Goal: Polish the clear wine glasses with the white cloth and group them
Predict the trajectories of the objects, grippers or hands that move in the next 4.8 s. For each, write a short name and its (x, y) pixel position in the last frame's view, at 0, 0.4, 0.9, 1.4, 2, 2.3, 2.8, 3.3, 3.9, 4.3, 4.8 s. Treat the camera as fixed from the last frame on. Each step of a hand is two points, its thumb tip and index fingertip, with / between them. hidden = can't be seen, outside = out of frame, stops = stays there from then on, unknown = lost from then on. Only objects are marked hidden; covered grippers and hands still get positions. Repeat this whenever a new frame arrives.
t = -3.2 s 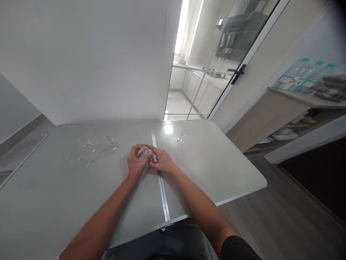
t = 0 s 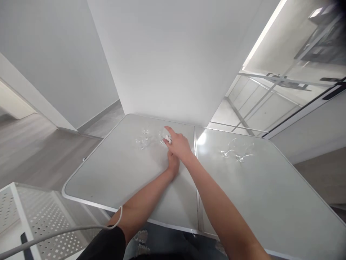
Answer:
white cloth: (168, 139) (188, 141) (203, 159) (206, 155) (204, 157) (205, 157) (208, 150) (202, 154) (202, 154) (204, 154) (212, 153)
clear wine glass: (163, 136) (173, 138) (190, 149) (189, 150) (188, 148) (188, 149) (190, 150) (191, 151) (191, 151) (193, 152) (200, 157)
right hand: (166, 140)/(166, 129) (180, 138)/(181, 141) (201, 152)/(199, 154) (218, 147)/(212, 142) (213, 151)/(211, 151) (216, 147)/(213, 150) (216, 147)/(214, 146) (205, 154)/(204, 152) (204, 154)/(204, 152) (204, 155)/(206, 151) (211, 152)/(214, 151)

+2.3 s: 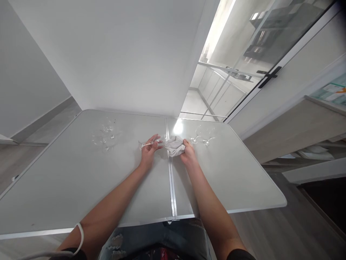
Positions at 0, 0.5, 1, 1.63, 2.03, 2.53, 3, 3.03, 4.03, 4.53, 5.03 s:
white cloth: (175, 147) (177, 140) (171, 145) (170, 145) (172, 145) (179, 142) stops
clear wine glass: (157, 143) (159, 143) (160, 144) (159, 145) (161, 145) (169, 149) (169, 150) (170, 150) (171, 149) (171, 144) (170, 143)
left hand: (157, 142)/(158, 135) (159, 143)/(159, 137) (161, 145)/(163, 144) (160, 144)/(163, 145) (164, 148)/(164, 141) (170, 153)/(167, 143) (170, 154)/(168, 146) (169, 154)/(168, 146) (170, 154)/(169, 148) (164, 146)/(164, 143) (165, 147)/(159, 154)
right hand: (184, 136)/(182, 140) (183, 136)/(182, 135) (173, 144)/(172, 143) (172, 145)/(172, 143) (171, 146)/(174, 142) (178, 142)/(182, 141) (181, 142)/(180, 142) (180, 141)/(179, 142) (182, 137)/(181, 139) (185, 136)/(183, 134) unknown

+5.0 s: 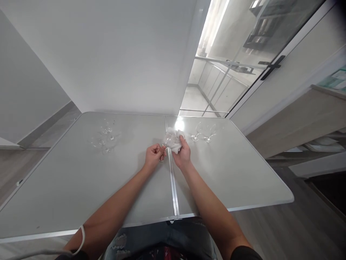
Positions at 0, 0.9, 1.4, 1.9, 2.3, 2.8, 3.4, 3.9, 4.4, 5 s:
white cloth: (177, 143) (175, 145) (161, 149) (172, 140) (162, 151) (161, 152) (159, 147) (160, 153) (177, 142) (170, 146)
clear wine glass: (169, 142) (170, 144) (159, 139) (171, 137) (156, 142) (155, 143) (154, 142) (154, 142) (151, 141) (160, 143)
left hand: (165, 147)/(158, 153) (168, 151)/(160, 157) (159, 144)/(160, 150) (159, 145)/(160, 143) (155, 141)/(156, 135) (153, 143)/(155, 135) (154, 143)/(153, 135) (153, 143)/(154, 135) (148, 140)/(146, 133) (164, 149)/(158, 137)

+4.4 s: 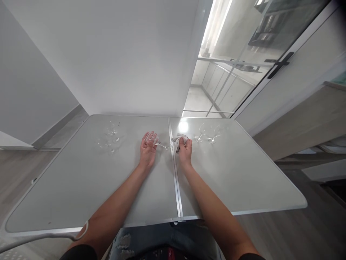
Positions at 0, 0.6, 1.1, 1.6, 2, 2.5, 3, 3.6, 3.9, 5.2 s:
white cloth: (180, 142) (174, 147) (172, 147) (172, 147) (177, 144) (168, 150) (211, 141) (234, 144) (233, 145) (242, 151)
clear wine glass: (155, 142) (163, 144) (161, 147) (157, 145) (156, 145) (159, 148) (217, 144) (232, 139) (233, 137) (228, 135)
left hand: (151, 141)/(150, 133) (167, 150)/(162, 138) (166, 147)/(163, 145) (164, 145)/(160, 144) (163, 144)/(159, 144) (167, 148)/(164, 146) (163, 144)/(165, 147) (165, 145)/(167, 152) stops
right hand: (180, 138)/(176, 139) (169, 146)/(172, 142) (174, 140)/(173, 139) (172, 142)/(171, 141) (174, 146)/(172, 141) (167, 150)/(164, 147) (207, 134)/(207, 134) (230, 139)/(230, 141) (229, 139)/(229, 140) (237, 147)/(237, 148)

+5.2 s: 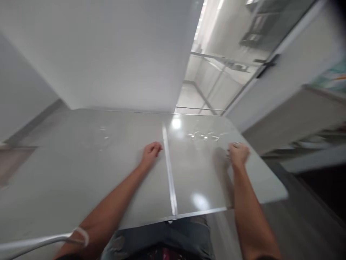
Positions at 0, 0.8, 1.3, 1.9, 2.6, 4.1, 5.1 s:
white cloth: (232, 148) (93, 150) (160, 142) (176, 146) (166, 147) (173, 137) (171, 141)
clear wine glass: hidden (94, 147) (143, 136) (165, 147) (150, 140) (162, 138) (166, 147)
left hand: (160, 144)/(161, 152) (142, 137)/(146, 143) (145, 137)/(152, 139) (162, 151)/(168, 145) (156, 142)/(152, 136) (159, 144)/(158, 137) (170, 155)/(166, 143)
right hand: (228, 145)/(228, 146) (94, 153)/(89, 144) (154, 134)/(156, 136) (182, 133)/(176, 134) (168, 148)/(166, 139) (181, 133)/(182, 143) (181, 138)/(178, 143)

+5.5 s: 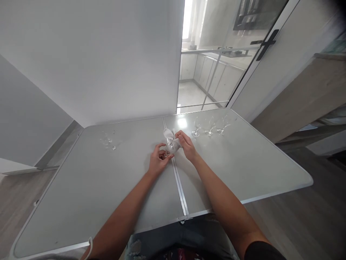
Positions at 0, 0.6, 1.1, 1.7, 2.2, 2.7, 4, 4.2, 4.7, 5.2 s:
clear wine glass: (169, 148) (169, 148) (168, 146) (169, 148) (169, 148) (162, 145) (166, 145) (167, 150) stops
left hand: (173, 156)/(167, 146) (171, 154)/(168, 150) (169, 154)/(165, 149) (170, 154)/(164, 149) (169, 154)/(164, 149) (164, 149)/(158, 146) (168, 154)/(164, 157) (171, 157)/(167, 160) (168, 158)/(166, 159) (166, 159)/(163, 160)
right hand: (180, 135)/(179, 142) (179, 138)/(178, 144) (173, 141)/(176, 144) (176, 138)/(178, 143) (178, 135)/(180, 140) (184, 132)/(177, 138) (167, 147)/(169, 137) (171, 149)/(171, 139) (168, 146)/(170, 140) (164, 148)/(170, 137)

